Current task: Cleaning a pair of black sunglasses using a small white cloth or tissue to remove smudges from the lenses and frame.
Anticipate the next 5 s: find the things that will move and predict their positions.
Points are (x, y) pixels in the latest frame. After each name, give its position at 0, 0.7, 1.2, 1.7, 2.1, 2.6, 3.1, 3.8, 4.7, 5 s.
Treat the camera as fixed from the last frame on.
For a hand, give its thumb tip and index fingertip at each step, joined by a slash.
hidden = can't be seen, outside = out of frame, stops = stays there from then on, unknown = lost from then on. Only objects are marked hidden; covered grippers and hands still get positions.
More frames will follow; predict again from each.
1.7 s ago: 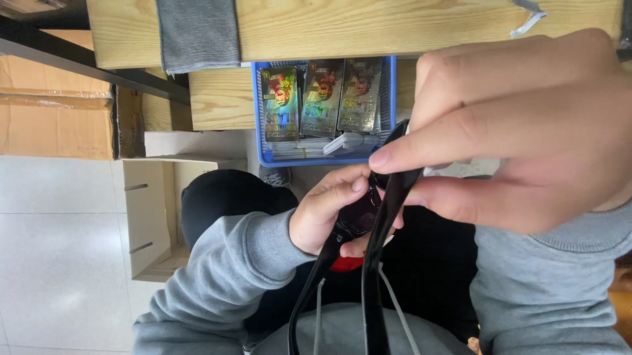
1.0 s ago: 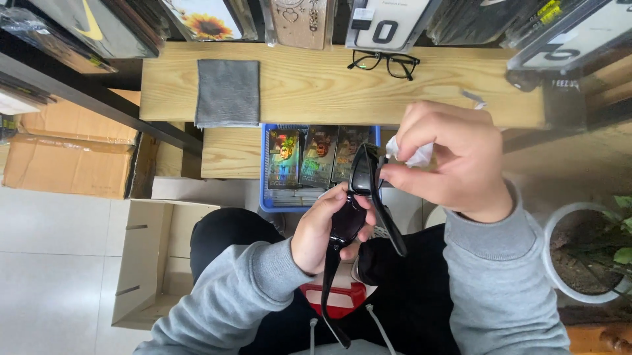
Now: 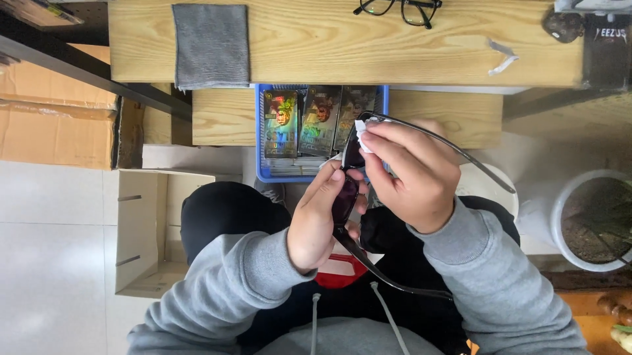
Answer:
black sunglasses: (350, 171) (345, 167) (344, 171) (348, 180) (350, 182) (347, 180) (338, 178) (321, 146) (338, 146) (338, 158)
small white tissue: (362, 136) (364, 136) (356, 152) (355, 169) (358, 174) (383, 136) (348, 155) (422, 109) (354, 163) (402, 145)
left hand: (338, 170)/(359, 176) (333, 168)/(357, 175) (336, 171)/(354, 182) (338, 176)/(353, 185) (339, 182)/(354, 189) (337, 181)/(355, 189) (332, 177)/(347, 192) (314, 144)/(324, 151) (343, 168)/(334, 155) (337, 171)/(337, 165)
right hand: (369, 139)/(360, 137) (362, 146)/(358, 142) (373, 163)/(353, 167) (368, 166)/(356, 168) (371, 171)/(356, 173) (384, 140)/(384, 149) (361, 180)/(349, 159) (421, 129)/(412, 122) (377, 162)/(371, 164) (407, 153)/(398, 151)

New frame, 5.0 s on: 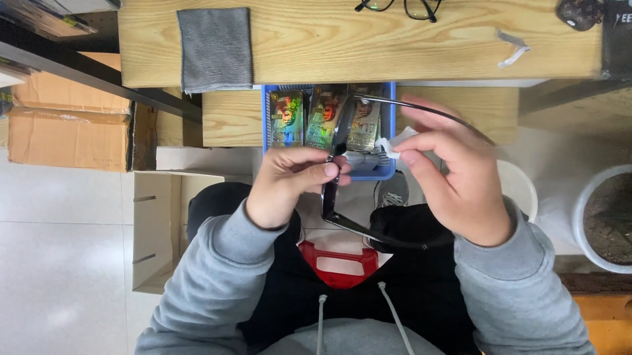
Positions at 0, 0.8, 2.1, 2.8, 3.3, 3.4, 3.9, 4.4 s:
black sunglasses: (335, 158) (344, 197) (331, 156) (350, 172) (350, 163) (344, 161) (334, 162) (349, 185)
small white tissue: (397, 144) (388, 194) (358, 234) (476, 145) (435, 140) (385, 161) (335, 186) (345, 208)
left hand: (334, 171)/(334, 165) (325, 202)/(356, 199) (331, 154)/(339, 163) (348, 165)/(358, 180) (345, 161)/(368, 171) (338, 156)/(359, 165) (326, 153)/(343, 171) (342, 169)/(364, 182)
right hand: (402, 151)/(394, 150) (411, 191)/(413, 185) (391, 245)/(380, 243) (475, 164)/(477, 142) (440, 155)/(444, 137) (401, 168)/(407, 160) (344, 196)/(341, 184) (352, 219)/(349, 207)

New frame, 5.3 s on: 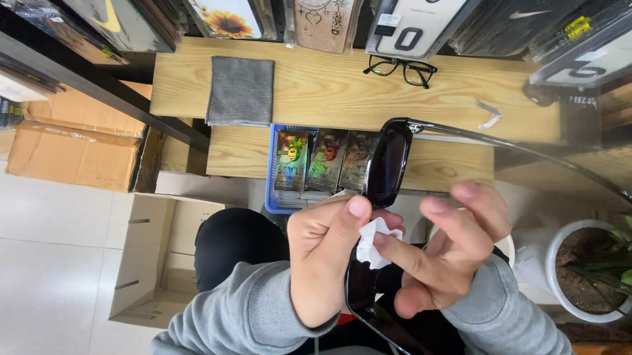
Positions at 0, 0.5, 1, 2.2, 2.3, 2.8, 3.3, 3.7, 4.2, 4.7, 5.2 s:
black sunglasses: (375, 211) (373, 215) (374, 217) (383, 221) (383, 222) (377, 219) (385, 219) (387, 228) (389, 228) (384, 224) (380, 222)
small white tissue: (376, 244) (375, 249) (368, 253) (352, 303) (365, 301) (356, 289) (353, 285) (366, 294) (379, 294) (389, 258) (370, 281)
left hand: (363, 197)/(397, 223) (355, 204)/(396, 230) (358, 209)/(381, 245) (369, 209)/(406, 232) (365, 209)/(405, 235) (361, 204)/(399, 226) (370, 209)/(382, 235) (371, 213)/(364, 249) (375, 213)/(410, 242) (371, 211)/(403, 230) (366, 211)/(406, 233)
right hand: (412, 325)/(374, 238) (428, 332)/(367, 253) (428, 320)/(368, 247) (434, 352)/(360, 295) (448, 349)/(369, 293) (431, 354)/(358, 284) (409, 352)/(362, 275) outside/(376, 290) outside/(404, 303) outside/(375, 257) (433, 348)/(363, 292)

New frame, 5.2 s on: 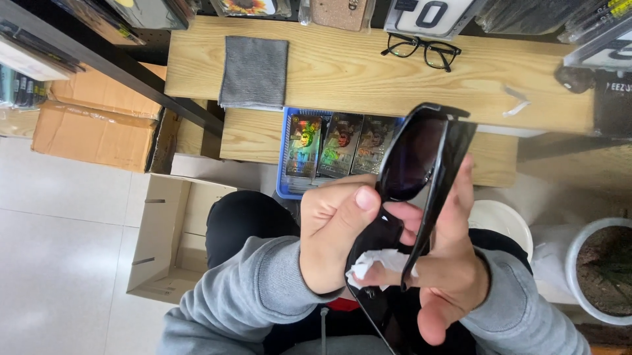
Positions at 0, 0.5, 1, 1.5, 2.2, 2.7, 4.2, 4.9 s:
black sunglasses: (389, 205) (383, 201) (381, 218) (377, 228) (394, 214) (371, 209) (375, 156) (380, 155)
small white tissue: (377, 266) (406, 225) (403, 239) (391, 233) (393, 240) (373, 253) (369, 208) (368, 208)
left hand: (374, 193)/(417, 219) (359, 191)/(393, 216) (360, 217)/(396, 210) (355, 235)/(382, 215) (377, 195)/(379, 232) (355, 197)/(342, 218) (358, 142)/(393, 162) (364, 139)/(395, 158)
right hand: (438, 337)/(369, 277) (417, 308)/(383, 212) (420, 288)/(378, 230) (425, 274)/(379, 243) (428, 299)/(390, 218) (414, 273)/(372, 254) (381, 213)/(375, 209) (376, 207)/(356, 210)

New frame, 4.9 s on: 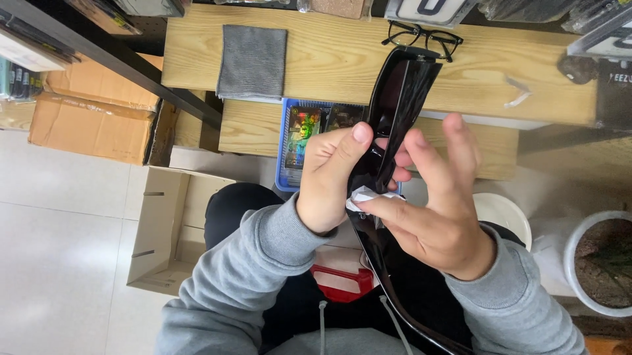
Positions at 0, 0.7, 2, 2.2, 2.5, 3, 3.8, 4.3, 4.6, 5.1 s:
black sunglasses: (379, 144) (369, 136) (364, 128) (342, 112) (369, 145) (336, 126) (366, 167) (369, 206) (396, 188) (398, 134)
small white tissue: (367, 198) (363, 176) (481, 164) (458, 165) (423, 166) (365, 168) (432, 184) (473, 193) (495, 171) (496, 163)
left hand: (364, 127)/(394, 147) (349, 124)/(384, 140) (347, 125)/(377, 129) (340, 121)/(348, 132) (380, 157)/(378, 147) (346, 127)/(345, 121) (367, 157)/(370, 174) (370, 181)/(376, 200) (322, 147)/(368, 138) (351, 154)/(343, 137)
right hand: (375, 197)/(355, 200) (378, 198)/(357, 176) (492, 190)/(489, 174) unknown

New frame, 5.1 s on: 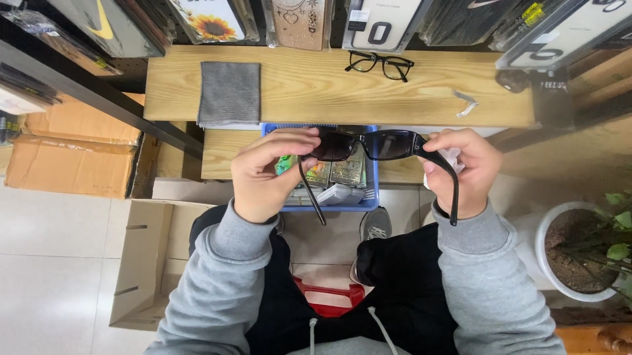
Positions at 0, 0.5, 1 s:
small white tissue: (446, 161) (442, 176) (449, 180)
left hand: (323, 164)/(314, 149) (311, 148)/(300, 143) (315, 151)/(302, 148)
right hand: (423, 159)/(429, 148) (407, 173)/(417, 159) (408, 175)/(422, 162)

